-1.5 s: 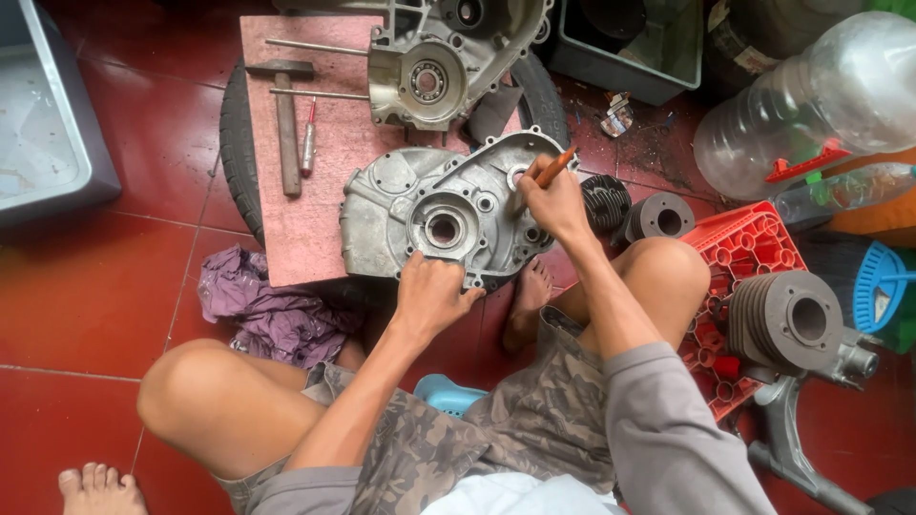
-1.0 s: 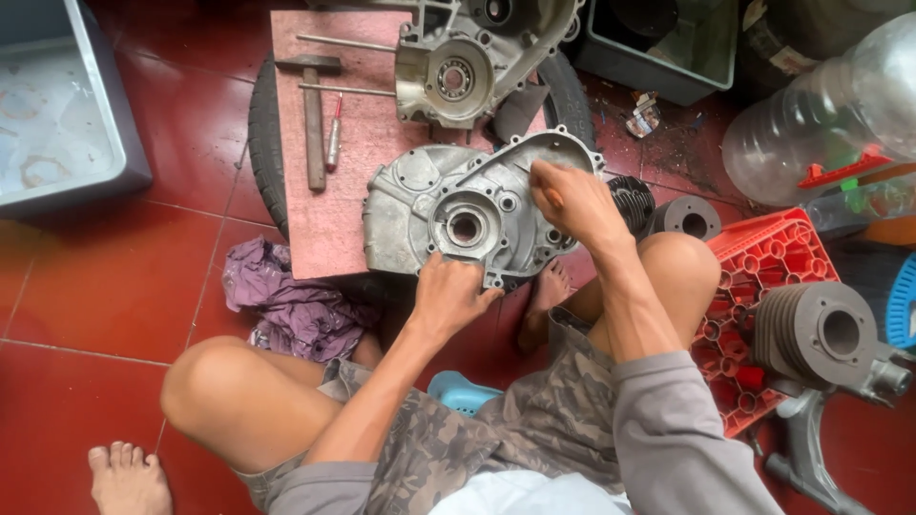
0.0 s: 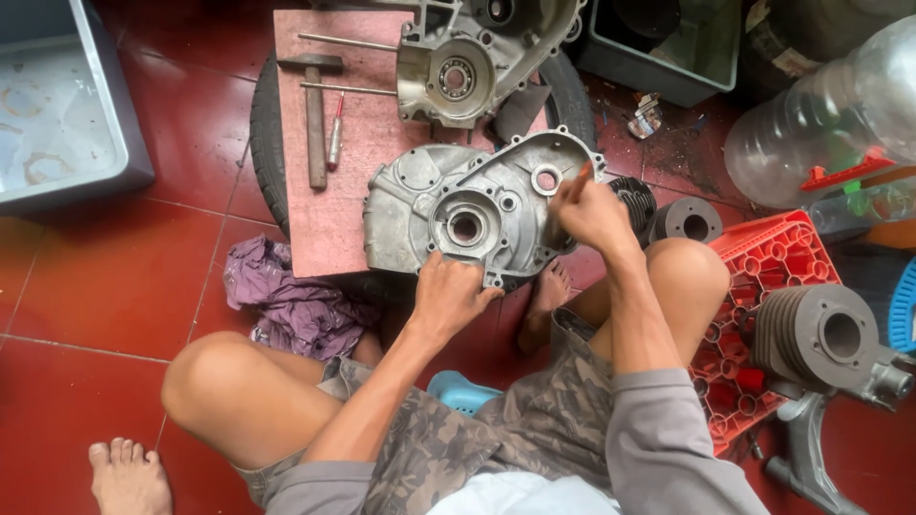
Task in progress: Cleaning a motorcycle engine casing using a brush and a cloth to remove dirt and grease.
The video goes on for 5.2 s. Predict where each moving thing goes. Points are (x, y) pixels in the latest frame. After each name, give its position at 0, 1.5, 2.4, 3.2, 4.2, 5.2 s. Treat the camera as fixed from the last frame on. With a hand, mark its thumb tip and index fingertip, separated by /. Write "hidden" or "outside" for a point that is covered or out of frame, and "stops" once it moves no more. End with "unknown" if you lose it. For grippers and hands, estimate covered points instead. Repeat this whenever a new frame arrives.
silver engine casing half: (481, 210) (481, 207) (476, 209) (476, 212) (479, 221) (480, 230)
orange-handled brush: (571, 197) (638, 180) (538, 155) (522, 183) (471, 193) (572, 114)
left hand: (493, 292)/(469, 287) (415, 223)/(401, 234) (476, 277)/(468, 280) (462, 266)/(457, 278) (454, 260)/(456, 285) (455, 255)/(441, 282)
right hand: (554, 195)/(561, 202) (609, 155)/(605, 180) (545, 172)/(547, 167) (528, 200)/(531, 200) (468, 224)/(487, 191) (563, 146)/(572, 133)

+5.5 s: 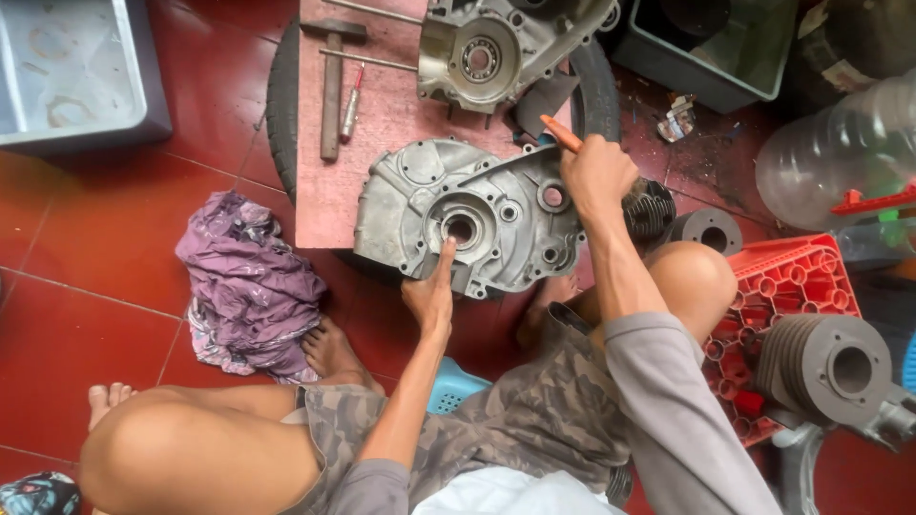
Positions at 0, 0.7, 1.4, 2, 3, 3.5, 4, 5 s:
silver engine casing half: (475, 220) (469, 219) (469, 223) (493, 220) (731, 465) (711, 435) (669, 415) (667, 410)
orange-handled brush: (571, 143) (565, 135) (557, 148) (613, 146) outside outside (835, 479) (879, 325)
large finned engine cylinder: (827, 369) (827, 369) (827, 369) (827, 369) (827, 369) (827, 369) (827, 369) (848, 352)
left hand: (455, 247)/(435, 259) (453, 249)/(433, 256) (448, 243)/(425, 248) (458, 241)/(432, 236) (699, 466)/(675, 435) (695, 425)/(646, 386) (637, 403)/(594, 363) (626, 392)/(601, 364)
right hand: (568, 149)/(581, 158) (556, 142)/(575, 154) (550, 149)/(572, 159) (596, 142)/(610, 167) outside (784, 487)/(799, 479) (818, 430)/(834, 440) (844, 315)/(847, 325)

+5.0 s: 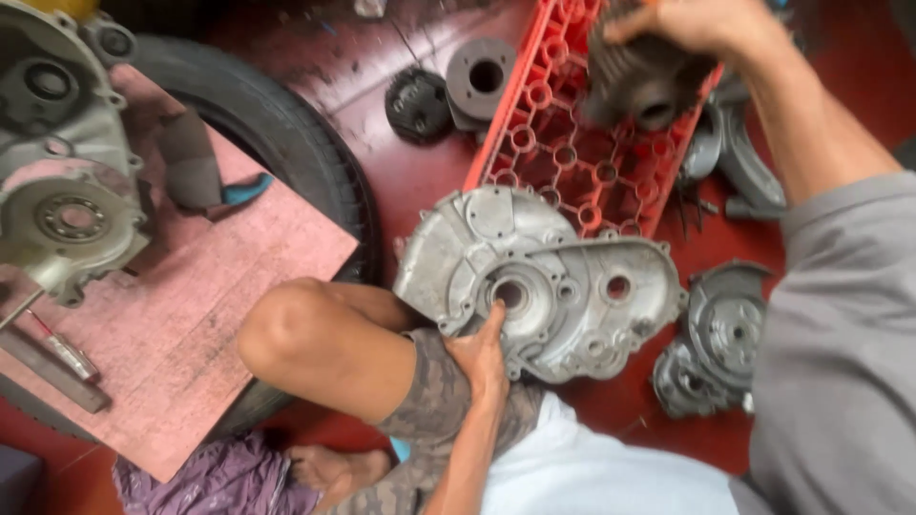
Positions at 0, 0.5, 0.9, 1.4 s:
orange-handled brush: (651, 4) (684, 14) (724, 22) (671, 79)
large finned engine cylinder: (644, 64) (659, 48) (673, 50) (651, 78)
right hand: (611, 33)/(632, 30) (648, 31)/(686, 18) (685, 27)/(707, 23) (638, 78)/(678, 75)

